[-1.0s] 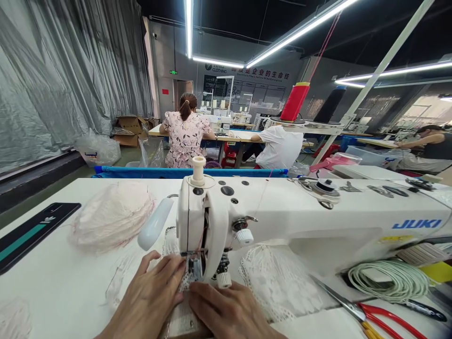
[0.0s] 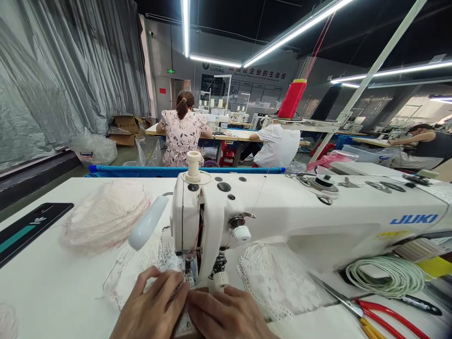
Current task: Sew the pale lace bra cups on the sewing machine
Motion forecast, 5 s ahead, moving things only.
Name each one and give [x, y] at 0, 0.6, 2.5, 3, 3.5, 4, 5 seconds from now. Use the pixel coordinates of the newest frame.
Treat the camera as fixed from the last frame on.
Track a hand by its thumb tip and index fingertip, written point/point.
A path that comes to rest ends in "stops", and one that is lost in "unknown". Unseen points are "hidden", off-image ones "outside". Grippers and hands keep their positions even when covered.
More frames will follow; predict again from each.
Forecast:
pale lace bra cup: [145, 268] [149, 265] hidden [319, 322] stops
pale lace bra cup: [278, 280] [278, 280] hidden outside outside outside outside
right hand: [202, 308]/[192, 309] [196, 310]/[190, 312] outside outside outside/[186, 336] [191, 321]/[185, 320] outside/[189, 337]

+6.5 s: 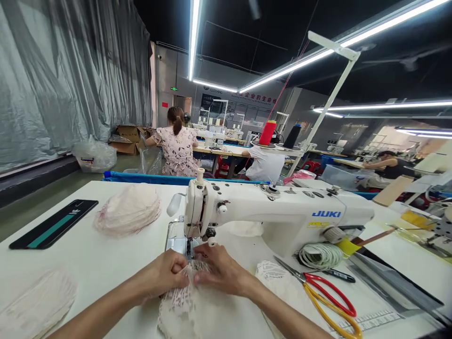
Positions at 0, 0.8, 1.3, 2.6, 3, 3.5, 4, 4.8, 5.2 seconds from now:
pale lace bra cup: [185, 303] [188, 285] [186, 280] [189, 266] [188, 267] [188, 267] [188, 265] [183, 240] [183, 242]
left hand: [190, 282]/[179, 276] [185, 267]/[180, 268] [176, 263]/[184, 266] [180, 272]/[187, 285] [179, 276]/[184, 288] [181, 276]/[182, 289] [185, 278]/[191, 285] [190, 256]/[198, 252] [185, 263]/[193, 261]
right hand: [195, 277]/[196, 253] [204, 263]/[199, 262] [190, 284]/[200, 279] [192, 291]/[202, 287] [202, 274]/[196, 285] [198, 279]/[195, 287] [194, 287]/[198, 298] [192, 288]/[198, 259] [200, 284]/[195, 265]

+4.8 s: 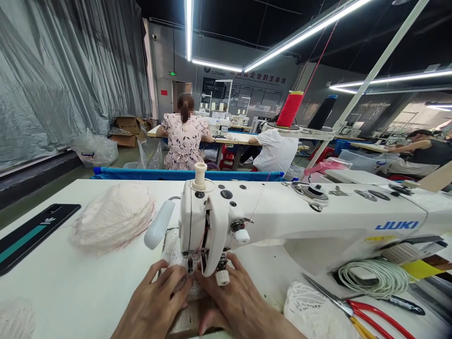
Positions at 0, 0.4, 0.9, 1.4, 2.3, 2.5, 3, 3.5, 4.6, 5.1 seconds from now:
pale lace bra cup: [180, 262] hidden hidden [170, 270] hidden hidden hidden hidden hidden [159, 271]
left hand: [188, 289]/[200, 278] [181, 304]/[193, 291] [177, 301]/[189, 287] [169, 265]/[185, 269] outside [170, 327]/[205, 305] [157, 297]/[174, 278] [157, 298]/[176, 280] [170, 301]/[178, 305] unknown
right hand: outside/[201, 286] outside/[196, 297] outside/[199, 293] [192, 308]/[201, 280] outside outside outside [197, 336]/outside [195, 330]/[195, 332] [184, 338]/[190, 294]

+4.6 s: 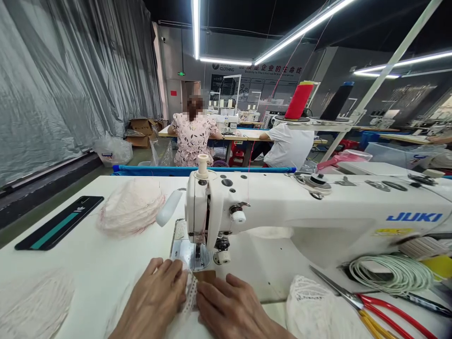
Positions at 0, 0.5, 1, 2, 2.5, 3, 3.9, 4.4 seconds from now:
pale lace bra cup: [318, 309] [318, 309] [318, 309] [318, 309] [318, 309] outside [300, 277] [300, 277]
pale lace bra cup: [159, 301] [166, 224] [164, 233] [163, 236] [137, 255] hidden [120, 319] hidden
right hand: [202, 302]/[202, 305] [192, 307]/[198, 274] [194, 306]/[199, 277] [195, 301]/[199, 279] [209, 329]/[228, 316] unknown

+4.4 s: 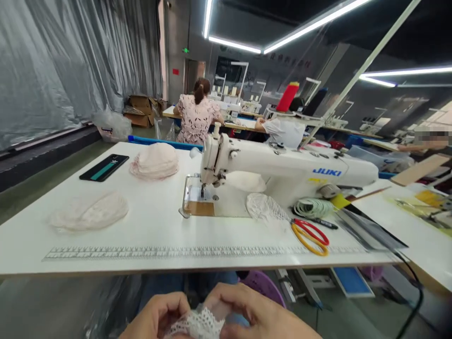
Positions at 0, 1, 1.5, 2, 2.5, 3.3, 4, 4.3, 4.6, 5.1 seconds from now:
pale lace bra cup: [196, 326] outside outside outside outside outside outside outside outside outside
right hand: [218, 338]/[207, 320] outside outside outside outside outside outside [202, 337]/[200, 334] outside outside

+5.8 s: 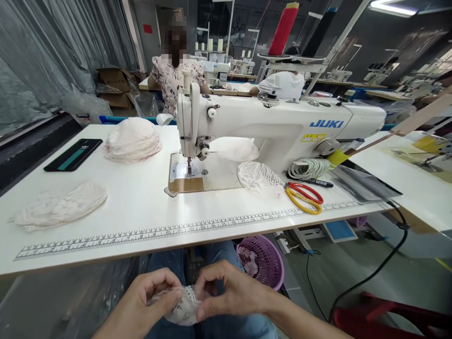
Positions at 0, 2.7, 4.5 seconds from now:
pale lace bra cup: [260, 177] [232, 176] [230, 161]
pale lace bra cup: [179, 305] [177, 161] [178, 162]
left hand: [186, 286]/[180, 301] [185, 173]/[192, 180] unknown
right hand: [196, 321]/[199, 306] [213, 185]/[215, 187] [201, 171]/[198, 170]

